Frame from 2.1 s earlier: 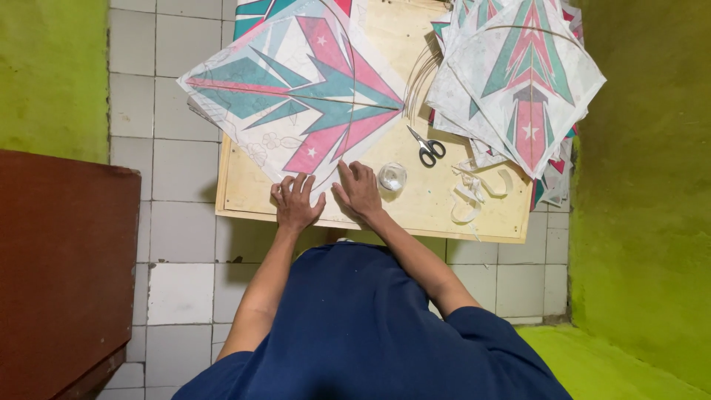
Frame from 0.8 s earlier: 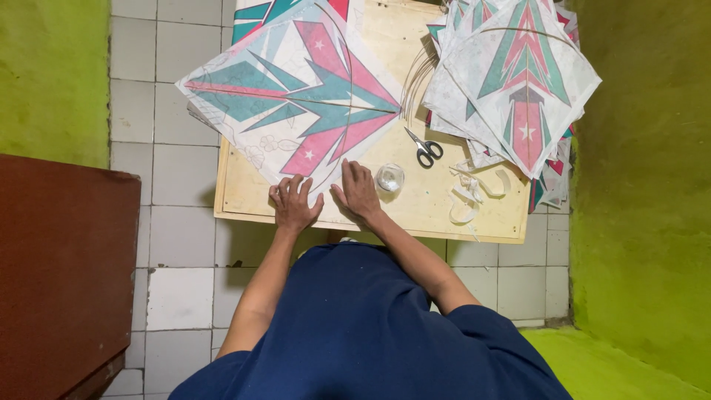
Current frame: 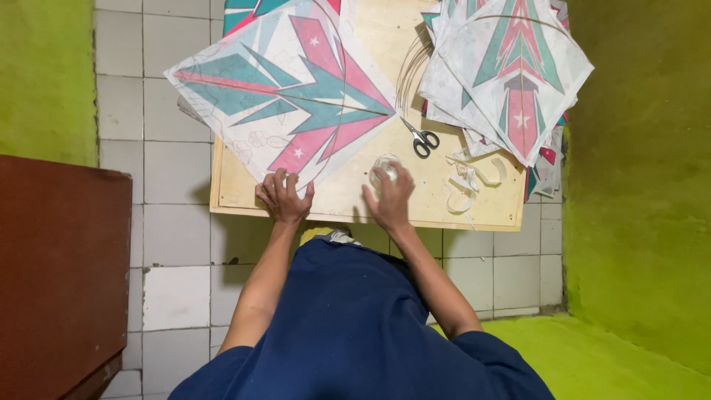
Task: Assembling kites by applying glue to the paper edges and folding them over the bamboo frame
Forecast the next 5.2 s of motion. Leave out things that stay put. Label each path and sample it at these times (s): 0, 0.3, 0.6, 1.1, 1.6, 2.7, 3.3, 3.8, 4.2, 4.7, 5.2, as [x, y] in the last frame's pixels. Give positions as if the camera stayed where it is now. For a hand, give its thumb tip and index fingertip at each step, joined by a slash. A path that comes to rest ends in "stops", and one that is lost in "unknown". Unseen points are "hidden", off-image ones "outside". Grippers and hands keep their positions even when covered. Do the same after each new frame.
left hand: [310, 181]/[296, 181] [314, 185]/[298, 175] [323, 186]/[308, 173] [328, 189]/[318, 172] [331, 188]/[319, 168] [326, 187]/[315, 171] stops
right hand: [363, 184]/[373, 167] [376, 182]/[384, 168] [377, 180]/[386, 173] [376, 179]/[389, 176] [373, 181]/[387, 177] [336, 192]/[341, 182] [330, 184]/[339, 165] [329, 178]/[341, 155] [330, 179]/[334, 162] [333, 176]/[337, 161] [345, 186]/[346, 171]

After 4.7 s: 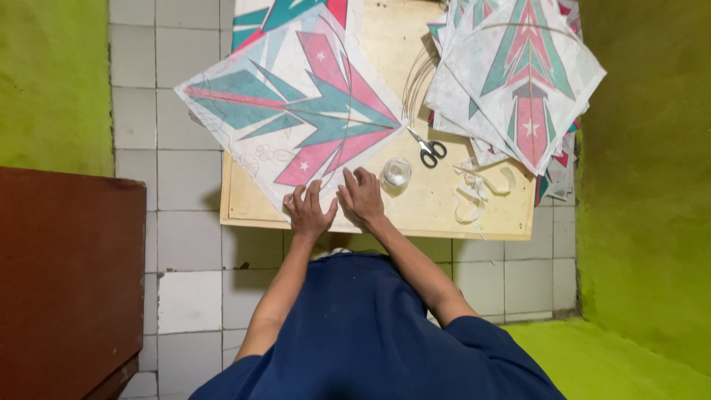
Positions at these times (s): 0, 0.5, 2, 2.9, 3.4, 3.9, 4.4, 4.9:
small clear glue jar: [397, 173] [397, 173] [388, 171] [383, 169] stops
right hand: [340, 186]/[343, 170] [352, 196]/[353, 181] [382, 185]/[392, 178] [379, 182]/[386, 176] [381, 184]/[385, 175] [386, 186]/[386, 178] [385, 180]/[383, 164] [352, 203]/[359, 184]

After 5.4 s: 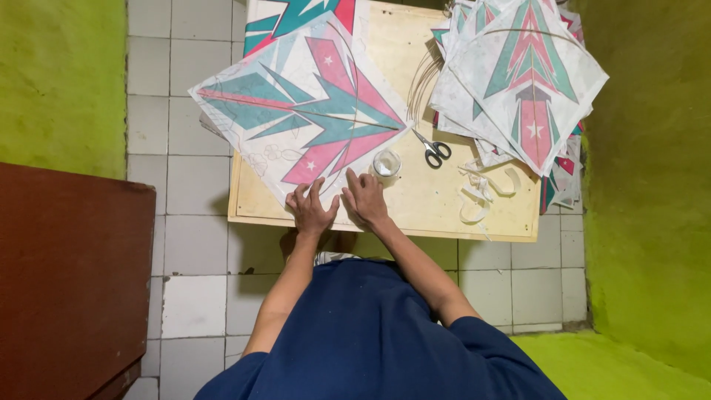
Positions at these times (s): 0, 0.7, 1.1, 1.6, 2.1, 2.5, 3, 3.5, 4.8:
right hand: [343, 189]/[346, 169] [341, 188]/[346, 171] [343, 192]/[346, 177] [345, 193]/[345, 180] [363, 180]/[375, 164] [370, 177]/[378, 164] [377, 179]/[384, 172] [378, 180]/[388, 176] [383, 181]/[391, 175]

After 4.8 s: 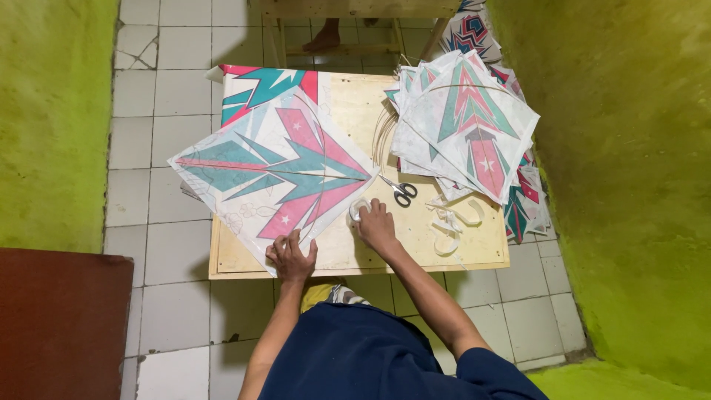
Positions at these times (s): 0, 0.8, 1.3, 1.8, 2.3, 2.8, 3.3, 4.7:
small clear glue jar: [359, 210] [375, 203] [375, 203] [375, 203] [375, 203] [375, 203] [375, 203] [374, 197]
right hand: [357, 224]/[364, 218] [364, 217]/[374, 211] [325, 237]/[334, 214] [321, 236]/[325, 220] [319, 240]/[320, 226] [317, 242]/[315, 227] [325, 233]/[327, 218] [357, 209]/[370, 197]

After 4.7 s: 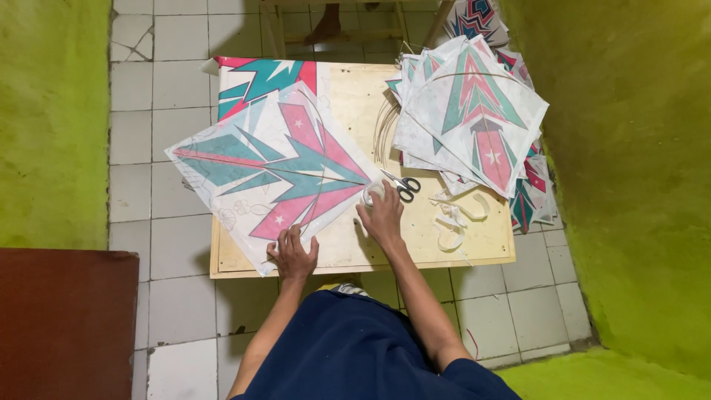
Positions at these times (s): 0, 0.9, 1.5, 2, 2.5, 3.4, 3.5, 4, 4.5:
small clear glue jar: [374, 193] [370, 208] stops
right hand: [358, 206]/[371, 193] [358, 216]/[371, 215] [362, 214]/[375, 209] [328, 236]/[335, 221] [320, 236]/[325, 219] [315, 239]/[314, 225] [316, 240]/[315, 223] [338, 229]/[345, 211] [360, 216]/[372, 206]

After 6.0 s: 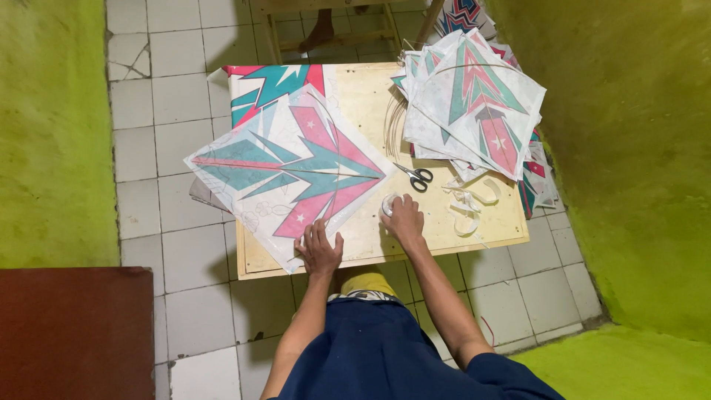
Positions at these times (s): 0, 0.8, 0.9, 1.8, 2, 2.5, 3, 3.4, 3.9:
right hand: [382, 218]/[395, 208] [348, 224]/[357, 203] [347, 222]/[356, 204] [346, 223]/[349, 209] [345, 226]/[346, 214] [343, 227]/[348, 212] [372, 225]/[380, 211] [390, 219]/[397, 204] [385, 214]/[399, 211]

